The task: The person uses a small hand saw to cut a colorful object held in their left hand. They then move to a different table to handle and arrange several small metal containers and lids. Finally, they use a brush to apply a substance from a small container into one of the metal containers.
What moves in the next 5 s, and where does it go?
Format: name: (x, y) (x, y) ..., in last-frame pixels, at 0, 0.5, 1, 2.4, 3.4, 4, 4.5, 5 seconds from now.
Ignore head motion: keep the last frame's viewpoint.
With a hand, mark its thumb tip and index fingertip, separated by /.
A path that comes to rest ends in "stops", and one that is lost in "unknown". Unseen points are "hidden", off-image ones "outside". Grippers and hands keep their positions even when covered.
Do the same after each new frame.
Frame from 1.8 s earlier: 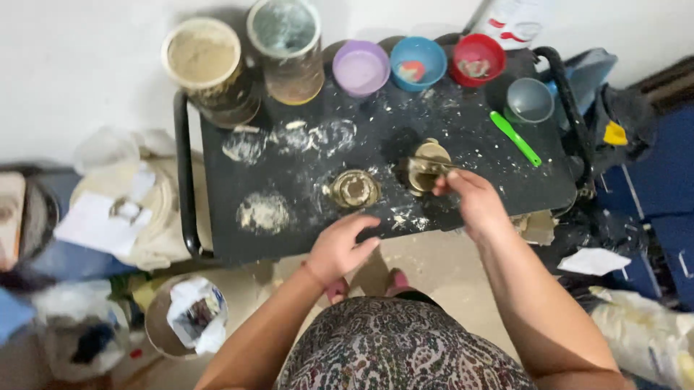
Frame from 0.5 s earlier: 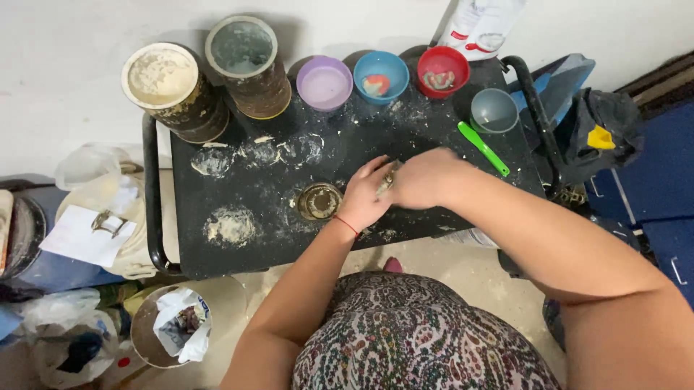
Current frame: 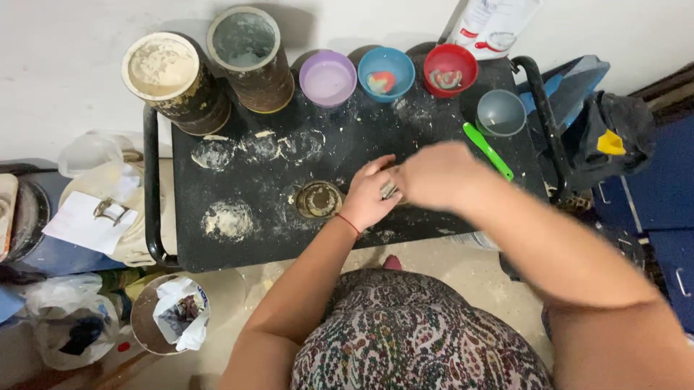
metal flask clamp: (388, 188) (395, 181) (297, 205) (270, 279) (596, 279) outside outside outside
brass flask lid: hidden (398, 196) (400, 182) (392, 168) outside outside outside outside
left hand: (401, 193)/(400, 169) (397, 187)/(393, 170) (303, 209)/(284, 193) (275, 288)/(266, 274) (606, 296)/(590, 276) outside outside outside
right hand: (402, 176)/(413, 182) (389, 220)/(412, 167) (402, 222)/(433, 164) (389, 191)/(398, 140) outside outside outside outside

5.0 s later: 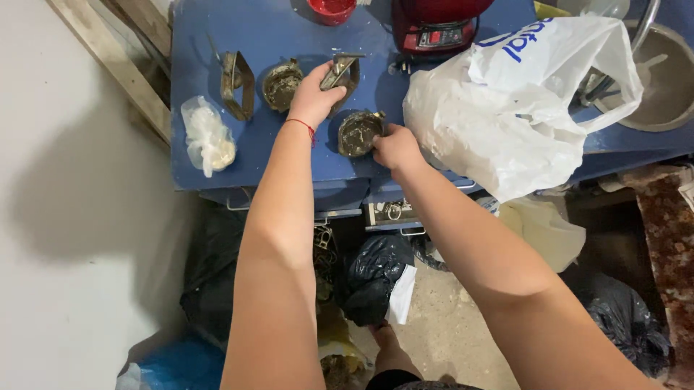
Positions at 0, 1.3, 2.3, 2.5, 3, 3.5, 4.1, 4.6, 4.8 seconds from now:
brass flask lid: (360, 133) hidden hidden hidden hidden hidden outside stops
left hand: (342, 89)/(335, 63) outside outside outside outside outside outside outside outside
right hand: (377, 143)/(376, 142) outside outside outside outside outside outside outside outside

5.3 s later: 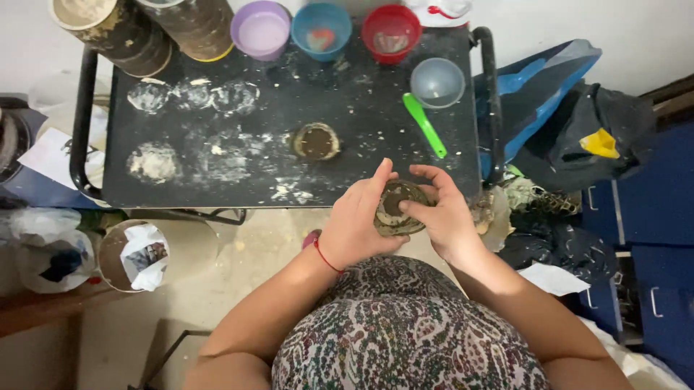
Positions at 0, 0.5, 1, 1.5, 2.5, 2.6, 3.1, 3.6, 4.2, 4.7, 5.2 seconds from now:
brass flask base with plaster ring: (399, 207) (258, 139) (254, 132) stops
brass flask base with dark center: (316, 142) (316, 142) (321, 140) (540, 197) (650, 145) (645, 138) (646, 139) (552, 173) (419, 179) (343, 169) (325, 122)
left hand: (400, 235)/(385, 160) (265, 164)/(262, 117) (316, 164)/(328, 105) (471, 214)/(528, 192) (469, 254)/(499, 212) (474, 253)/(500, 214) (482, 243)/(501, 218) (524, 216)/(540, 129) (400, 212)/(430, 145) (349, 201)/(362, 135) (339, 171)/(354, 106)
right hand: (399, 207)/(410, 172) (333, 201)/(347, 174) (351, 219)/(363, 196) (508, 203)/(515, 197) (641, 152)/(664, 125) (637, 152)/(660, 123) (650, 140)/(663, 122) (526, 172)/(546, 150) (409, 191)/(432, 154) (351, 183)/(377, 161) (362, 216)/(370, 209)

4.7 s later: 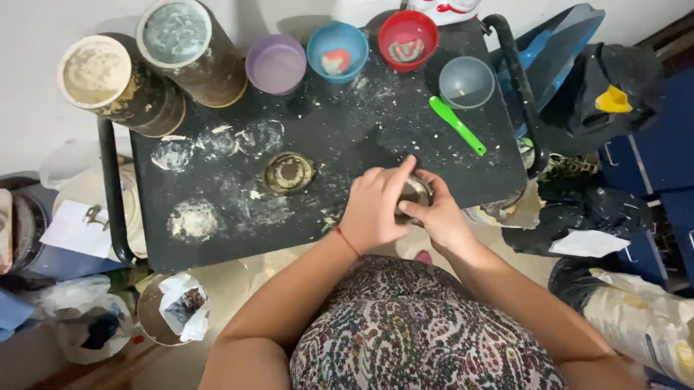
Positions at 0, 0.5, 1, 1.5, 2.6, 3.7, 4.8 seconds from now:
brass flask base with dark center: (412, 198) (377, 152) (343, 217) hidden hidden hidden hidden
left hand: (406, 221)/(413, 155) (382, 190)/(388, 124) (263, 314)/(264, 296) outside outside outside outside
right hand: (402, 202)/(421, 173) (417, 231)/(423, 222) outside outside outside outside outside

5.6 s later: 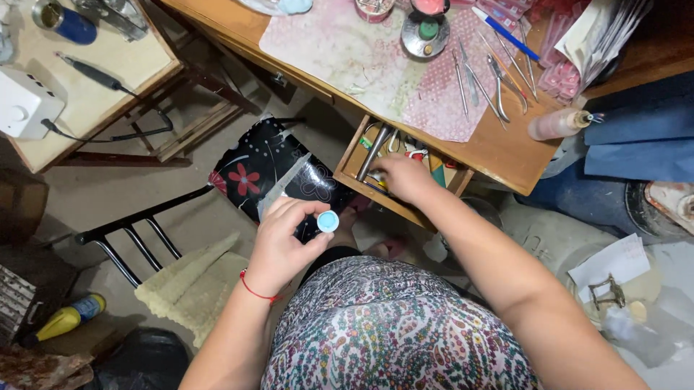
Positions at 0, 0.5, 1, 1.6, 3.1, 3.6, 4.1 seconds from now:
small light blue cap container: (327, 221) (324, 222) (324, 222) (315, 228) (397, 205) (490, 346) outside
thin blue paintbrush: hidden hidden hidden hidden (510, 223) outside outside
left hand: (330, 233)/(328, 209) (327, 231)/(325, 209) (327, 233)/(322, 209) (316, 240)/(315, 221) (390, 219)/(401, 199) (475, 348)/(501, 352) outside
right hand: (381, 176)/(376, 173) (366, 164)/(366, 162) (362, 177)/(371, 172) (363, 178)/(371, 173) (532, 196)/(547, 177) outside outside

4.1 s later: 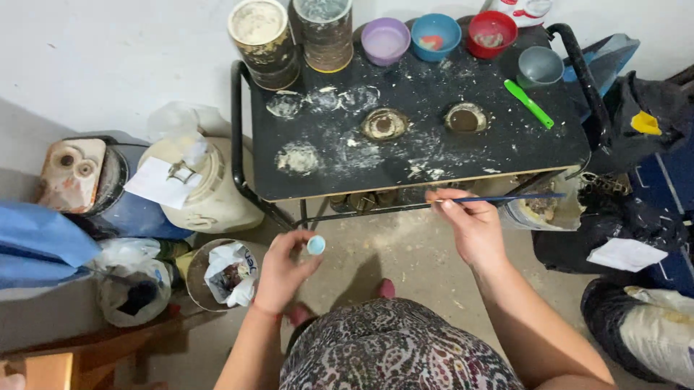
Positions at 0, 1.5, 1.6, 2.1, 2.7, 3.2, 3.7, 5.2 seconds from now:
brass flask base with plaster ring: (384, 125) (329, 143) (322, 147) (305, 167) (293, 171) (293, 167) (301, 166) (325, 179)
small light blue cap container: (316, 245) hidden hidden (332, 143) stops
thin blue paintbrush: (493, 198) (346, 145) (351, 119) (373, 148) (367, 157) (359, 156) (370, 134) (362, 185)
left hand: (317, 259)/(311, 238) (315, 149)/(324, 122) (287, 145)/(314, 121) (268, 148)/(312, 144) (262, 159)/(299, 146) (262, 157)/(297, 144) (270, 155)/(303, 139) (301, 160)/(325, 154)
right hand: (441, 204)/(436, 194) (324, 168)/(340, 130) (341, 149)/(340, 123) (357, 148)/(355, 144) (352, 154)/(349, 151) (344, 151)/(343, 151) (357, 134)/(353, 137) (337, 176)/(336, 179)

